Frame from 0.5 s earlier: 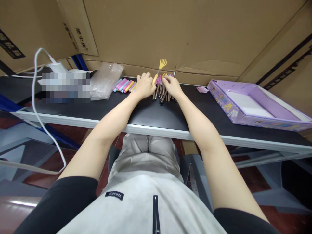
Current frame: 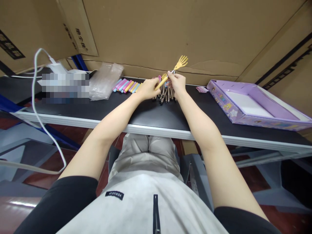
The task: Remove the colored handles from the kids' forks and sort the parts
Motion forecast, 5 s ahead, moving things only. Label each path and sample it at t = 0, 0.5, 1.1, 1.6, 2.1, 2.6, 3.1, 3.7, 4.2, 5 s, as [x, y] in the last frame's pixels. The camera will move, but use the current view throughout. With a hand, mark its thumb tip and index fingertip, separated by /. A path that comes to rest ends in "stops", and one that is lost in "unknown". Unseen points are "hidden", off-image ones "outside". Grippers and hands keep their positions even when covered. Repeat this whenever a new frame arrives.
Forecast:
yellow hand-shaped fork with metal shaft: [176, 68] [174, 66] [172, 70] [173, 70] [176, 67] [207, 78] [174, 85] [171, 87] [170, 86] [165, 83]
yellow fork handle: [161, 83] [160, 81] [158, 82] [160, 81] [162, 79] [141, 77] [134, 82] [135, 84] hidden hidden
yellow fork handle: [140, 87] [140, 87] [140, 87] [140, 87] [140, 87] [140, 87] [140, 87] [140, 87] [140, 87] [146, 85]
left hand: [157, 90]/[158, 88] [159, 85]/[157, 86] [157, 85]/[157, 84] [162, 83]/[158, 85] [166, 81]/[162, 84] [144, 78]/[141, 80] [136, 84]/[133, 82] [135, 83]/[133, 82] [138, 84]/[137, 80] [148, 89]/[148, 87]
right hand: [163, 67]/[168, 77] [162, 64]/[161, 73] [155, 67]/[162, 77] [157, 65]/[164, 77] [167, 61]/[169, 72] [208, 76]/[206, 79] [168, 81]/[172, 84] [170, 85]/[172, 83] [171, 88]/[174, 89] [171, 86]/[171, 85]

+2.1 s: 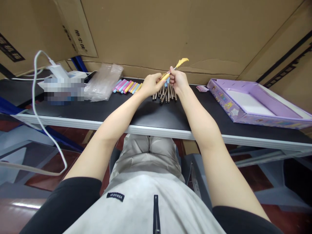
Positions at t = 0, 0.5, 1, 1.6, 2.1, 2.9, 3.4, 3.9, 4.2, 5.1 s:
yellow hand-shaped fork with metal shaft: [175, 67] [207, 77] [174, 85] [171, 86] [170, 86] [164, 82] stops
yellow fork handle: [162, 79] [141, 77] [134, 82] [134, 84] hidden hidden hidden hidden hidden hidden
yellow fork handle: hidden hidden [140, 88] [140, 88] [140, 88] [146, 85] [146, 85] [145, 88] [145, 85] [146, 84]
left hand: [165, 81]/[162, 84] [143, 78]/[141, 80] [136, 84]/[133, 82] [135, 84]/[132, 82] [138, 84]/[136, 80] [147, 89]/[148, 88] [147, 87]/[148, 86] [140, 86]/[141, 87] [144, 88]/[144, 89] [145, 87]/[141, 86]
right hand: [166, 60]/[169, 71] [208, 75]/[206, 78] [167, 81]/[172, 84] [170, 85]/[172, 83] [171, 88]/[174, 89] [171, 86]/[171, 85] [159, 86]/[163, 80] [164, 84]/[165, 83] [163, 85]/[164, 88] [162, 86]/[163, 89]

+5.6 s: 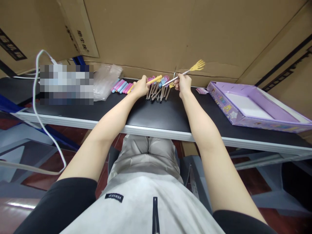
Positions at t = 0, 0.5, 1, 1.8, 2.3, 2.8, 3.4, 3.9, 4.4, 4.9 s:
yellow hand-shaped fork with metal shaft: [184, 73] [188, 75] [187, 76] [185, 75] [181, 75] [178, 76] [177, 76] [176, 75] [172, 75] [170, 77]
left hand: [148, 84]/[150, 83] [147, 88]/[149, 90] [149, 87]/[149, 90] [150, 84]/[150, 87] [153, 85]/[152, 87] [154, 85]/[152, 87] [152, 84]/[152, 86] [154, 86]/[153, 88] [155, 85]/[152, 88] [153, 84]/[150, 87]
right hand: [175, 71]/[179, 76] [180, 70]/[183, 75] [180, 68]/[182, 75] [176, 65]/[180, 75] [166, 68]/[173, 77] [162, 70]/[169, 79] [172, 65]/[175, 78] [169, 64]/[174, 77] [161, 70]/[168, 80] [164, 73]/[169, 79]

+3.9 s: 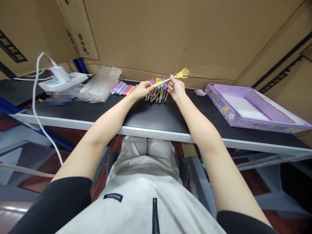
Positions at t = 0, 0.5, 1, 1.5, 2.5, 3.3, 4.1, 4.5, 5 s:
yellow hand-shaped fork with metal shaft: [175, 77] [170, 77] [169, 79] [169, 79] [179, 92] [176, 94] [176, 92] [181, 83] [172, 77]
yellow fork handle: [156, 85] [155, 84] [154, 84] [154, 85] [179, 106] [176, 106] [178, 106] [171, 100] [156, 87]
left hand: [153, 87]/[151, 89] [154, 86]/[151, 89] [151, 86]/[149, 89] [153, 88]/[149, 90] [154, 91]/[152, 94] [151, 92]/[149, 95] [152, 92]/[150, 95] [153, 90]/[151, 94] [159, 87]/[155, 91]
right hand: [168, 66]/[172, 79] [159, 72]/[166, 82] [163, 74]/[167, 81] [163, 76]/[168, 82] [177, 89]/[179, 89] [176, 93]/[177, 93] [175, 93]/[177, 92] [176, 83]/[176, 83] [168, 68]/[167, 76]

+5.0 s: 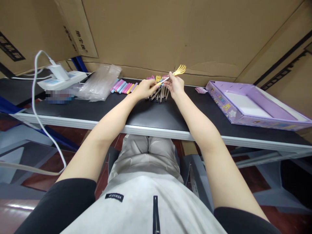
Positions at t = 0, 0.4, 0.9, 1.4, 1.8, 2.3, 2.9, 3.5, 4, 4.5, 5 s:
yellow hand-shaped fork with metal shaft: [173, 75] [172, 78] [172, 76] [181, 78] [176, 76] [171, 76] [177, 76] [171, 78] [178, 76] [171, 79] [166, 76]
yellow fork handle: [156, 85] [155, 84] [154, 83] [138, 81] [146, 83] [151, 81] [146, 83] [152, 84] [135, 78] [152, 86] [155, 86]
left hand: [160, 85]/[155, 89] [155, 85]/[153, 88] [154, 84]/[152, 87] [140, 80]/[140, 82] [150, 83]/[149, 86] [152, 82]/[151, 85] [148, 82]/[147, 86] [153, 84]/[151, 87] [137, 78]/[137, 80] [155, 85]/[153, 89] [157, 86]/[154, 90]
right hand: [169, 65]/[168, 74] [171, 68]/[169, 77] [168, 66]/[170, 77] [204, 69]/[205, 75] [183, 66]/[180, 75] [170, 65]/[167, 75] [185, 71]/[184, 75] [169, 73]/[166, 79] unknown

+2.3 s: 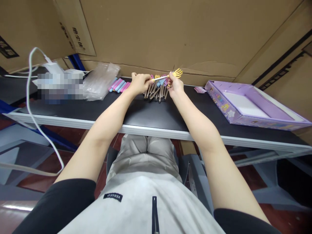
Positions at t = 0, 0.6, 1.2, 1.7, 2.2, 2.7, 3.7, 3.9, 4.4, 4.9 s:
yellow hand-shaped fork with metal shaft: [171, 75] [176, 75] [170, 78] [178, 76] [170, 78] [165, 75] [179, 87] stops
yellow fork handle: [150, 81] [145, 82] [151, 84] [134, 77] [151, 85] [155, 85] [178, 99] [179, 99] stops
left hand: [151, 81]/[150, 84] [147, 82]/[145, 85] [152, 83]/[150, 87] [136, 77]/[136, 80] [154, 85]/[152, 89] [156, 85]/[153, 90] [152, 86]/[151, 91] [152, 86]/[151, 91] [152, 87]/[151, 92] [144, 78]/[143, 79]
right hand: [170, 65]/[167, 75] [184, 70]/[183, 75] [168, 72]/[166, 78] unknown

